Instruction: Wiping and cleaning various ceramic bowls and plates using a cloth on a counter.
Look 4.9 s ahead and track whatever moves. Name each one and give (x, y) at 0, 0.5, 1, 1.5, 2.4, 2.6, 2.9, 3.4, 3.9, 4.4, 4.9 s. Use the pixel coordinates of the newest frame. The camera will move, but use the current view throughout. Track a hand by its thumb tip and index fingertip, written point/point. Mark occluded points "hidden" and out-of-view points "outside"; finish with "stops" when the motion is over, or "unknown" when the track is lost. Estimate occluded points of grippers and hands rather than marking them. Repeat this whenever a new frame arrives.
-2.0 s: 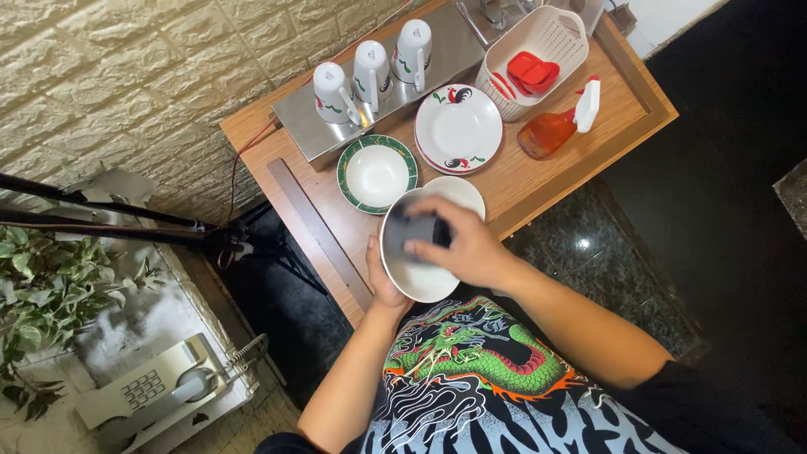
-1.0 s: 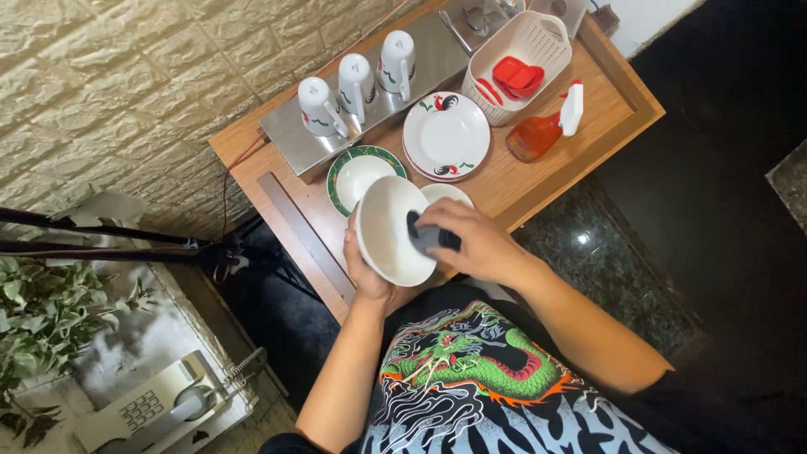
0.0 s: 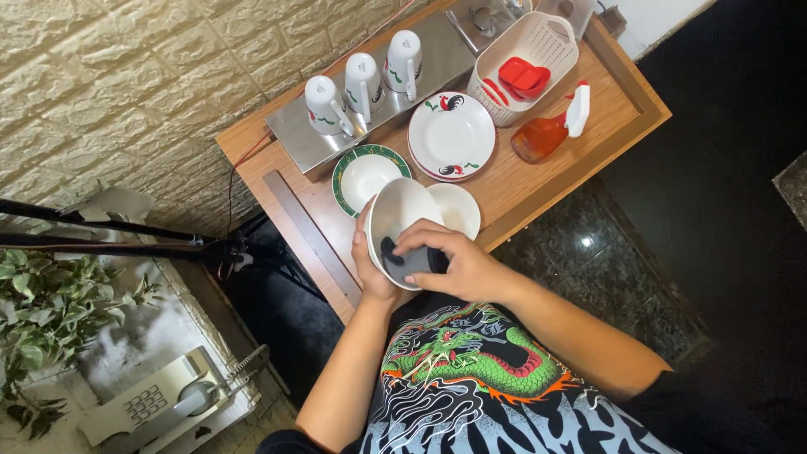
white bowl with rooster and leaf pattern: (403, 233) (405, 238) (410, 239) (414, 238) (427, 224) (419, 228) (387, 248) (393, 284) (402, 276) (335, 259) (388, 254)
dark grey cloth: (412, 260) (413, 240) (416, 230) (403, 236) (466, 211) (470, 218) (476, 231) (411, 208) (404, 256) (406, 268) (384, 263)
left hand: (361, 233)/(376, 200) (364, 235)/(381, 201) (360, 241)/(380, 200) (359, 234)/(388, 199) (368, 217)/(387, 192) (403, 220)/(398, 207) (372, 218)/(374, 210) (415, 236)/(419, 223) (411, 228)/(434, 213) (350, 247)/(368, 234) (380, 234)/(380, 213)
right hand: (414, 270)/(407, 242) (419, 256)/(404, 229) (422, 221)/(423, 200) (404, 259)/(391, 230) (478, 200)/(464, 187) (494, 203)/(481, 186) (486, 238)/(484, 201) (410, 213)/(404, 186) (393, 282)/(383, 250) (401, 271)/(399, 239) (406, 271)/(378, 247)

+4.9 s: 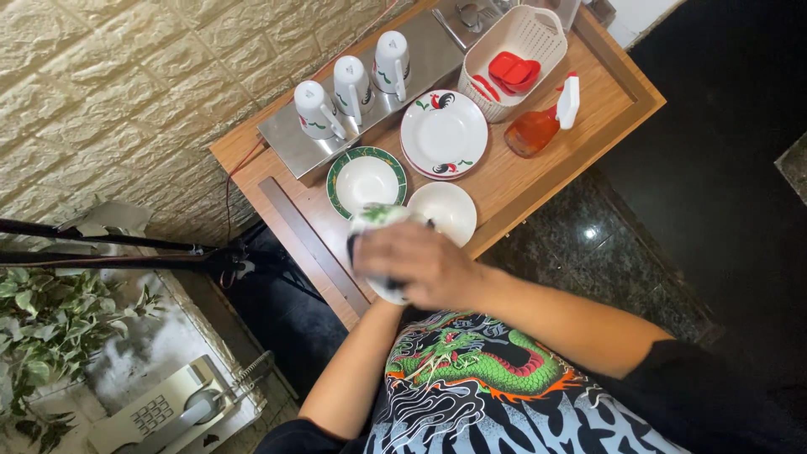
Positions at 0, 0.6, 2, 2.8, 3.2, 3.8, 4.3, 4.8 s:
white bowl with rooster and leaf pattern: (385, 252) (389, 258) (401, 255) (390, 260) (398, 266) (376, 275) (373, 244) (381, 249)
dark grey cloth: (376, 260) (423, 191) (385, 217) (423, 194) (396, 193) (420, 236) (426, 266) (391, 267)
left hand: (376, 232)/(375, 211) (399, 217)/(411, 202) (416, 239)/(418, 213) (399, 225)/(415, 206) (424, 257)/(413, 221) (415, 258)/(397, 232) (373, 224)/(366, 215) (409, 247)/(411, 231)
right hand: (398, 267)/(369, 244) (413, 192)/(418, 168) (378, 234)/(372, 206) (414, 198)/(418, 175) (381, 211)/(377, 183) (406, 227)/(401, 227) (414, 264)/(408, 251) (416, 279)/(383, 263)

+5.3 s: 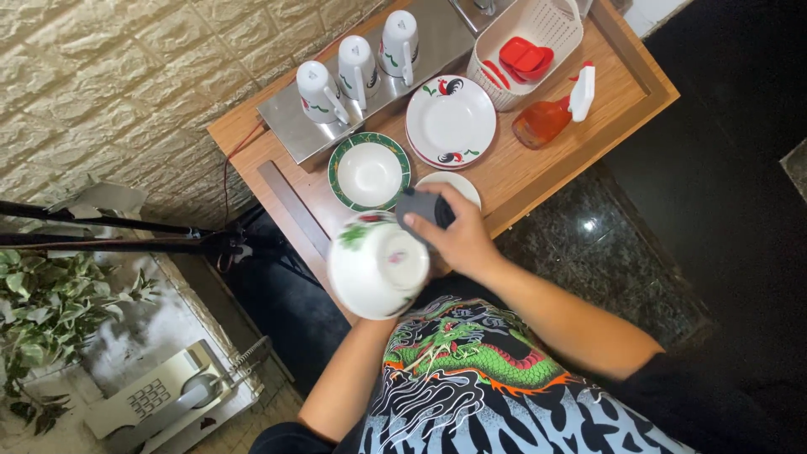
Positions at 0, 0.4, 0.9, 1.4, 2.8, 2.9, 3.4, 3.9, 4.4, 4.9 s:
white bowl with rooster and leaf pattern: (378, 265) (400, 262) (339, 249) (401, 263) (514, 198) (520, 191) (548, 197) (522, 221) (444, 229) (448, 225)
dark grey cloth: (424, 211) (397, 189) (417, 260) (392, 252) (588, 141) (549, 157) (525, 201) (507, 216) (443, 251) (435, 230)
left hand: (438, 256)/(427, 224) (436, 262)/(417, 224) (408, 239)/(394, 216) (420, 242)/(429, 233) (474, 189)/(489, 181) (486, 185)/(494, 173) (537, 214)/(492, 191) (512, 243)/(470, 218) (415, 242)/(399, 213) (418, 250)/(396, 208)
right hand: (408, 219)/(419, 194) (382, 213)/(379, 184) (406, 253)/(408, 238) (416, 268)/(381, 244) (589, 147)/(609, 104) (553, 185)/(542, 149) (528, 202)/(518, 181) (503, 225)/(492, 205) (464, 260)/(434, 252) (430, 249)/(420, 224)

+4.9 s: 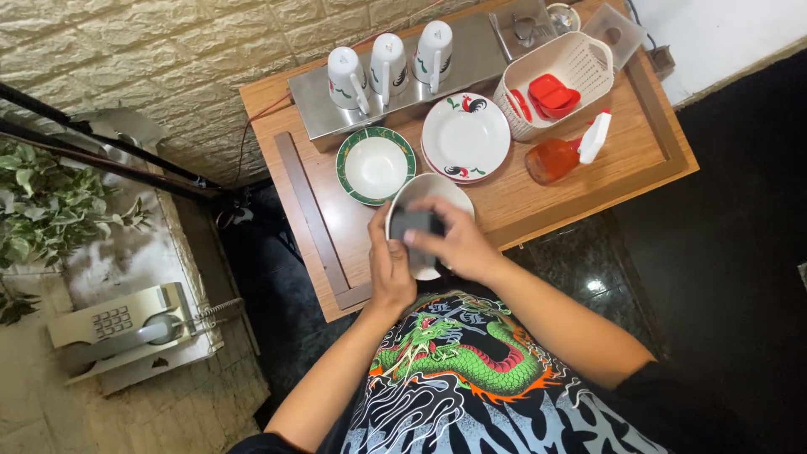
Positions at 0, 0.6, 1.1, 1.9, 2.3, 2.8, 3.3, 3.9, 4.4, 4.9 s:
white bowl with rooster and leaf pattern: (426, 227) (481, 223) (473, 222) (469, 225) (492, 227) (500, 233) (492, 230) (350, 245) (338, 200) (443, 166)
dark grey cloth: (415, 231) (429, 235) (430, 209) (424, 242) (433, 246) (440, 223) (431, 246) (391, 268) (413, 244) (463, 230)
left hand: (389, 242)/(382, 202) (405, 229)/(406, 202) (399, 236)/(398, 202) (392, 227)/(388, 203) (393, 232)/(393, 201) (413, 236)/(400, 206) (409, 236)/(395, 206) (334, 244)/(350, 226) (328, 230)/(344, 219) (396, 214)/(397, 212)
right hand: (406, 248)/(402, 221) (442, 257)/(418, 237) (421, 220)/(423, 195) (442, 256)/(423, 234) (431, 259)/(421, 234) (451, 237)/(435, 211) (431, 261)/(420, 236) (411, 286)/(385, 277) (403, 251)/(401, 230) (453, 220)/(449, 221)

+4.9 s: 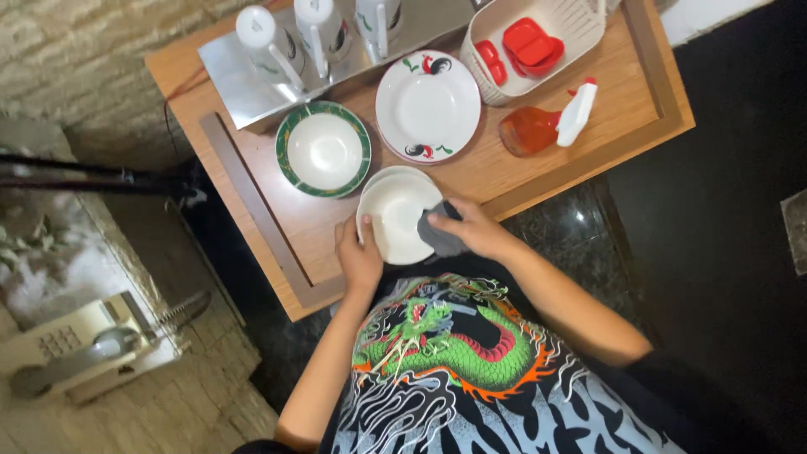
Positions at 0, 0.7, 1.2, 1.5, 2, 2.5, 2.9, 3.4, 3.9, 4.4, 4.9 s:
white bowl with rooster and leaf pattern: (401, 219) (415, 206) (414, 211) (411, 210) (404, 202) stops
dark grey cloth: (441, 228) (437, 220) (431, 227) (440, 220) (379, 177) (349, 179) (342, 220) (381, 217) (371, 218) (443, 253) (481, 232)
green-rimmed white bowl: (324, 149) (324, 149) (324, 149) (324, 149) (336, 154) (324, 166) (310, 206) (342, 223) (387, 220) (430, 213) (475, 228)
left hand: (364, 216)/(367, 210) (380, 203)/(371, 206) (379, 205)/(370, 205) (377, 206)/(367, 203) (320, 183)/(294, 171) (304, 189)/(289, 181) (208, 210)/(277, 181) (282, 197)/(333, 187) (319, 217)/(370, 189) (365, 220)/(406, 187) (436, 237)/(433, 186)
right hand: (430, 220)/(426, 217) (426, 215)/(436, 201) (421, 221)/(437, 208) (426, 213)/(446, 197) (371, 150)/(374, 159) (337, 153)/(357, 154) (336, 192)/(333, 197) (372, 218)/(396, 199) (349, 228)/(358, 205) (453, 264)/(433, 235) (463, 263)/(459, 228)

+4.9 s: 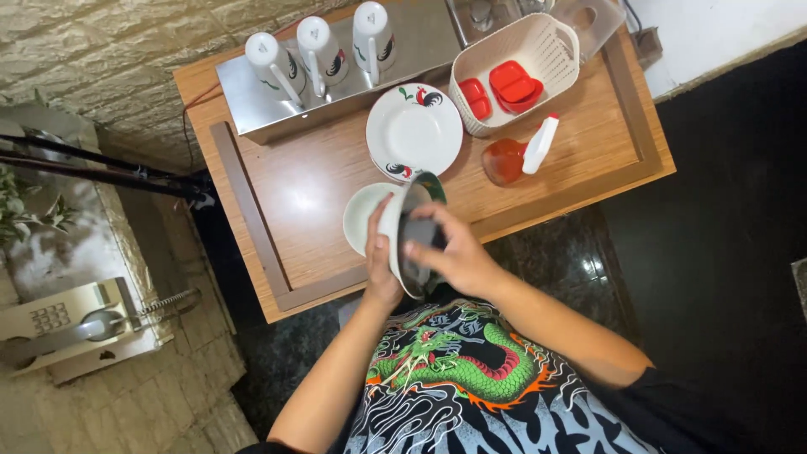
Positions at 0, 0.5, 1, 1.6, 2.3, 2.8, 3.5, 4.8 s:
dark grey cloth: (421, 237) (438, 259) (449, 240) (434, 253) (429, 257) (434, 266) (450, 244) (417, 246)
green-rimmed white bowl: (419, 235) (448, 249) (443, 249) (441, 259) (431, 243) (425, 231) (413, 242) (420, 235)
left hand: (375, 236)/(386, 196) (396, 229)/(436, 215) (404, 246)/(415, 207) (396, 242)/(416, 217) (387, 237)/(401, 202) (372, 221)/(402, 195) (363, 230)/(401, 210) (367, 231)/(390, 201)
right hand: (402, 263)/(403, 233) (432, 290)/(422, 263) (425, 255)/(429, 227) (427, 279)/(419, 254) (416, 276)/(410, 252) (428, 280)/(419, 252) (458, 255)/(444, 228) (411, 232)/(414, 210)

